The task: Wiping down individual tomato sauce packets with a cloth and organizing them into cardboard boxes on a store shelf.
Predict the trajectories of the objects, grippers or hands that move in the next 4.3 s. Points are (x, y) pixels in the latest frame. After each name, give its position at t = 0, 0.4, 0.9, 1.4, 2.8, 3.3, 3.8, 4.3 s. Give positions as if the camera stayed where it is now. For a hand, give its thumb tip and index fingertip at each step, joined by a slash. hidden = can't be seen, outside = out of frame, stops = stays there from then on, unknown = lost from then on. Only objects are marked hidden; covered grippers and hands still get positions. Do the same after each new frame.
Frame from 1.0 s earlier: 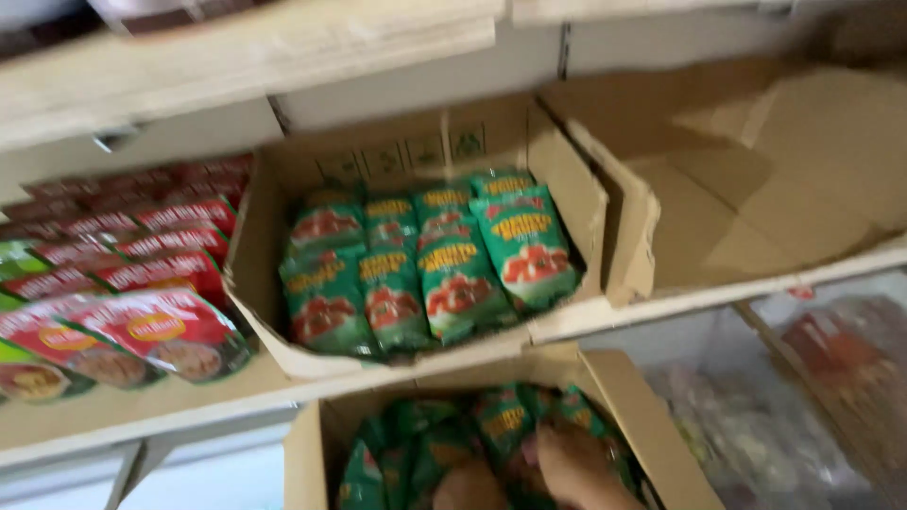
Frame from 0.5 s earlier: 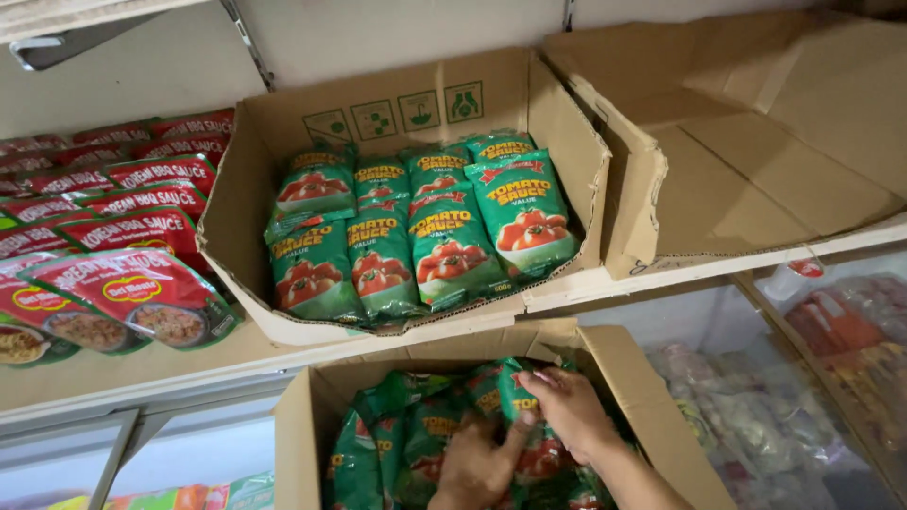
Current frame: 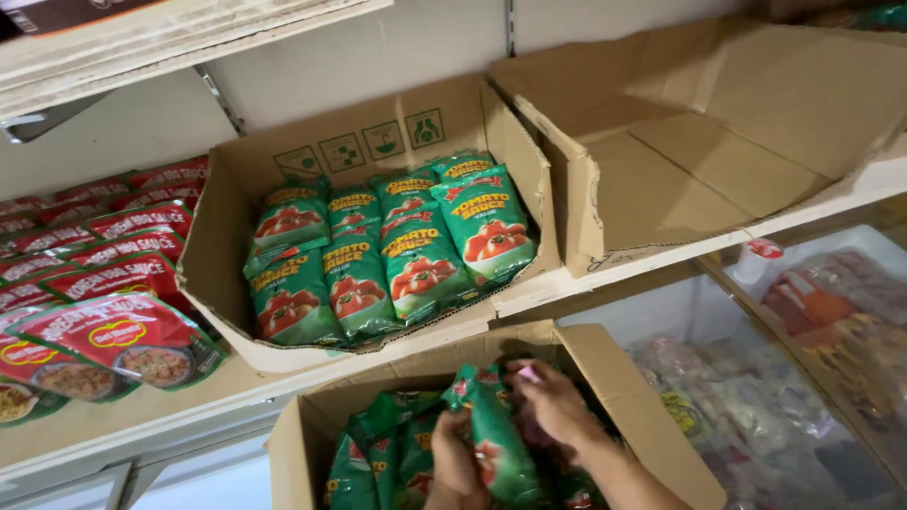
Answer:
pink cloth: (527, 377) (520, 387) (529, 390) (480, 447) (441, 453) (431, 438) (420, 440) (436, 459)
green tomato sauce packet: (495, 432) (493, 433) (478, 413) stops
green tomato sauce packet: hidden hidden (434, 427) (442, 443) (430, 472) (434, 476) (430, 488) (441, 481)
left hand: (467, 412)/(494, 414) (458, 385)/(511, 405) (484, 452)/(492, 449) (456, 455)/(453, 451) (436, 462)/(425, 466) (430, 495)/(411, 492) (418, 454)/(417, 455) (424, 456)/(419, 454)
right hand: (516, 380)/(510, 369) (505, 390)/(503, 384) (522, 379)/(523, 368) (477, 454)/(465, 428) (443, 457)/(432, 434) (435, 445)/(430, 420) (425, 456)/(419, 431) (436, 478)/(439, 463)

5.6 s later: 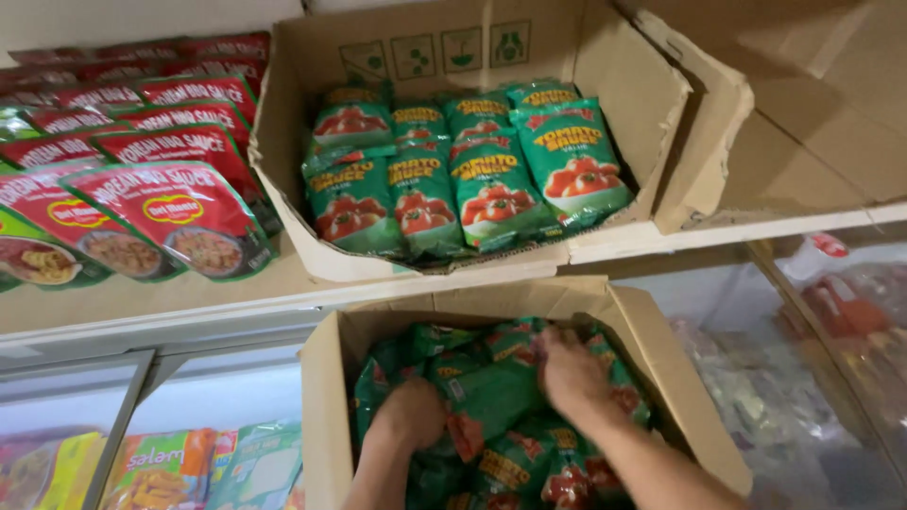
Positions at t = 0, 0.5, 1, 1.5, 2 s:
pink cloth: (543, 354) (550, 377) (528, 359) (573, 324) (570, 317)
green tomato sauce packet: (489, 399) (490, 399) (484, 404) (518, 399) (514, 390)
left hand: (434, 412)/(426, 417) (431, 423)/(427, 422) (442, 405)/(424, 414) (530, 359)/(520, 345) (525, 331)/(512, 323)
right hand: (540, 346)/(540, 344) (546, 383)/(541, 366) (531, 356)/(526, 357) (583, 322)/(586, 307) (572, 306)/(565, 306)

